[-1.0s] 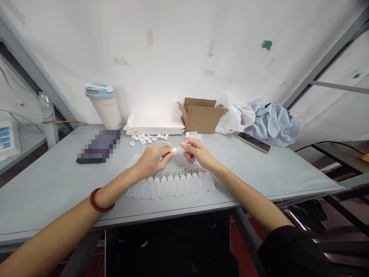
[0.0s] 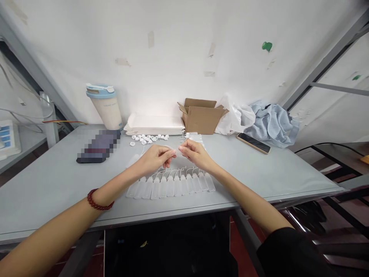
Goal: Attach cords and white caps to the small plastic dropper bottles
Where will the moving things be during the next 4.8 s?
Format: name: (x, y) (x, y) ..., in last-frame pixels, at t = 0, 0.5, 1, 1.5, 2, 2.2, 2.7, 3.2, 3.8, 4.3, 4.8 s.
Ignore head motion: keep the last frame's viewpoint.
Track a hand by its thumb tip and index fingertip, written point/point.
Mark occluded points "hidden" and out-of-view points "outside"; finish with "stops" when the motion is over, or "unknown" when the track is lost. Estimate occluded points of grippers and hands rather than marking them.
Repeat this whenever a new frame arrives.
small translucent dropper bottle: (180, 152) (182, 153) (196, 138) (199, 141) stops
small translucent dropper bottle: (210, 182) (210, 182) (210, 182) (210, 182) (210, 182) (210, 182) (214, 182) (200, 158) (184, 155) (181, 157) (181, 154)
small white cap: (174, 153) (176, 154) (191, 137) (192, 141) (192, 141) (192, 142) (192, 143) hidden hidden hidden hidden
small white cap: hidden hidden hidden hidden hidden hidden hidden (166, 151) (173, 156) (174, 153) (174, 153)
left hand: (178, 151)/(169, 164) (175, 157)/(172, 160) (139, 141)/(142, 142) (127, 148)/(133, 148) unknown
right hand: (178, 146)/(183, 152) (177, 145)/(190, 152) (195, 135)/(196, 137) (198, 141)/(198, 140) (186, 146)/(185, 146) (186, 155)/(187, 159) (209, 183)/(217, 180) (199, 157)/(202, 159) (181, 157)/(185, 159) (178, 159)/(177, 162) (180, 154)/(176, 151)

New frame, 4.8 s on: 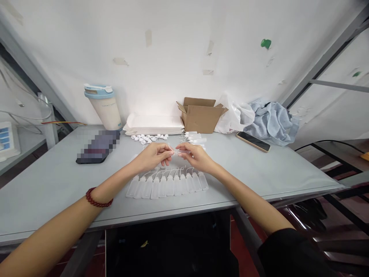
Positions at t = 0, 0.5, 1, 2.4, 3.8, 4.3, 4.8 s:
small translucent dropper bottle: (180, 153) (181, 155) (182, 151) (181, 152) (182, 150) (196, 135) (196, 137)
small white cap: (173, 152) (175, 154) (175, 151) (174, 151) (175, 150) (190, 135) (189, 136)
left hand: (175, 152)/(173, 157) (177, 155)/(174, 159) (177, 152)/(177, 154) (177, 153)/(174, 158) (175, 153)/(175, 155) (148, 137)/(150, 140) (149, 141)/(154, 142)
right hand: (179, 153)/(175, 150) (179, 153)/(178, 153) (180, 148)/(180, 149) (178, 151)/(176, 153) (180, 146)/(188, 154) (197, 132)/(192, 128) (198, 133)/(195, 128)

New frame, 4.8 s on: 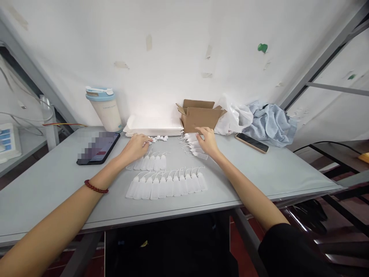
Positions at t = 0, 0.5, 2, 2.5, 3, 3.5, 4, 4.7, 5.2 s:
small translucent dropper bottle: (202, 182) (203, 182) (181, 157) (178, 156) (178, 156) (179, 154) (179, 156) stops
small white cap: hidden hidden (162, 145) (170, 152) (172, 153) (172, 152) (173, 156) stops
left hand: (149, 143)/(153, 143) (149, 144)/(153, 144) (165, 147)/(163, 145) (172, 155)/(173, 154) (174, 154)/(174, 155) (175, 153)/(175, 153) (178, 154)/(173, 162) (178, 155)/(175, 164) (179, 157)/(179, 162)
right hand: (197, 135)/(194, 130) (199, 180)/(212, 180) (178, 160)/(182, 160) (177, 159)/(174, 157) (178, 159)/(173, 154) (178, 150)/(182, 160) stops

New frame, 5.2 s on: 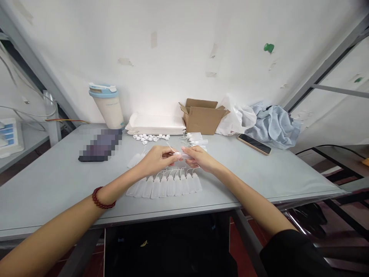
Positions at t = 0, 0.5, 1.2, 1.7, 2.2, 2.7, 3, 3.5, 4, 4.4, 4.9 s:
small translucent dropper bottle: (184, 155) (183, 151) (182, 153) (183, 153) (183, 154) (183, 157) (184, 153) (183, 152) (183, 152) (197, 130) (197, 132)
small white cap: (178, 155) (176, 151) (176, 153) (177, 153) (176, 154) (177, 157) (177, 153) (177, 152) (176, 152) (193, 127) (192, 131)
left hand: (181, 156)/(181, 161) (180, 154)/(172, 163) (181, 151)/(174, 162) (181, 155)/(176, 160) (182, 154)/(171, 166) (177, 160)/(173, 163) (179, 157)/(174, 158) (178, 150)/(171, 161) (179, 153)/(174, 161) (145, 138)/(149, 140) (144, 145)/(150, 146)
right hand: (181, 147)/(184, 161) (183, 147)/(189, 156) (179, 152)/(179, 156) (182, 147)/(193, 156) (181, 150)/(182, 158) (179, 150)/(189, 159) (181, 146)/(191, 157) (181, 148)/(190, 157) (181, 148)/(189, 157) (198, 131)/(195, 128) (200, 134)/(196, 129)

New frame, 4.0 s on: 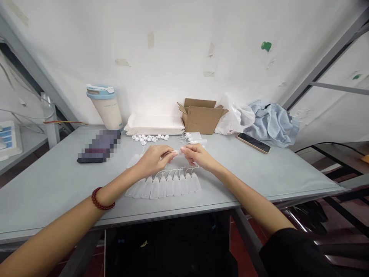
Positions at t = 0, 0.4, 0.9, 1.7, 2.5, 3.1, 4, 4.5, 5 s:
small translucent dropper bottle: (182, 152) (196, 129) (196, 131) (194, 134) stops
small translucent dropper bottle: hidden (164, 161) (164, 161) (164, 161) (174, 155) stops
small white cap: (175, 152) (192, 127) (191, 131) (188, 134) (188, 134) (188, 134) hidden hidden hidden
small white cap: hidden hidden hidden hidden (156, 139) (168, 143) (170, 145) stops
left hand: (177, 153)/(173, 161) (144, 138)/(148, 140) (144, 146)/(149, 147) (141, 147)/(148, 147) (158, 139)/(160, 138) (170, 143)/(166, 142) (173, 146)/(174, 147) (175, 149)/(173, 147) (175, 149)/(171, 149)
right hand: (180, 148)/(188, 157) (197, 131)/(193, 127) (200, 133)/(195, 129) (170, 156)/(163, 156) (173, 157)/(170, 159) (173, 157)/(173, 157) (171, 157)/(177, 154) (172, 157)/(178, 153) (172, 157)/(179, 152)

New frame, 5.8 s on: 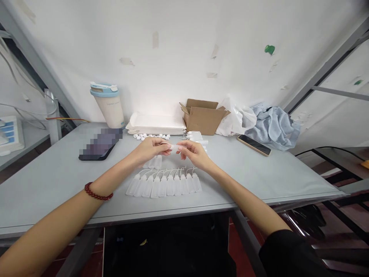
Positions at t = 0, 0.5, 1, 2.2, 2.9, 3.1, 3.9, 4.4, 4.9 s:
small translucent dropper bottle: (177, 148) (180, 148) (179, 149) (182, 150) (189, 143) (196, 136) stops
small white cap: (170, 147) (174, 148) (173, 149) (175, 150) (182, 142) (191, 135) stops
small white cap: hidden hidden hidden hidden hidden hidden hidden (152, 134) (164, 140)
left hand: (175, 146)/(172, 148) (177, 150)/(175, 156) (178, 146)/(174, 158) (178, 151)/(170, 163) (165, 141)/(166, 146) (143, 133)/(147, 132) (147, 139)/(151, 140) (154, 136)/(154, 133) (167, 144)/(165, 144)
right hand: (178, 148)/(176, 148) (182, 142)/(186, 152) (179, 146)/(178, 148) (180, 144)/(191, 154) (186, 138)/(188, 147) (197, 135)/(194, 136) (202, 138)/(198, 138) (197, 172)/(208, 176) (195, 180)/(208, 182)

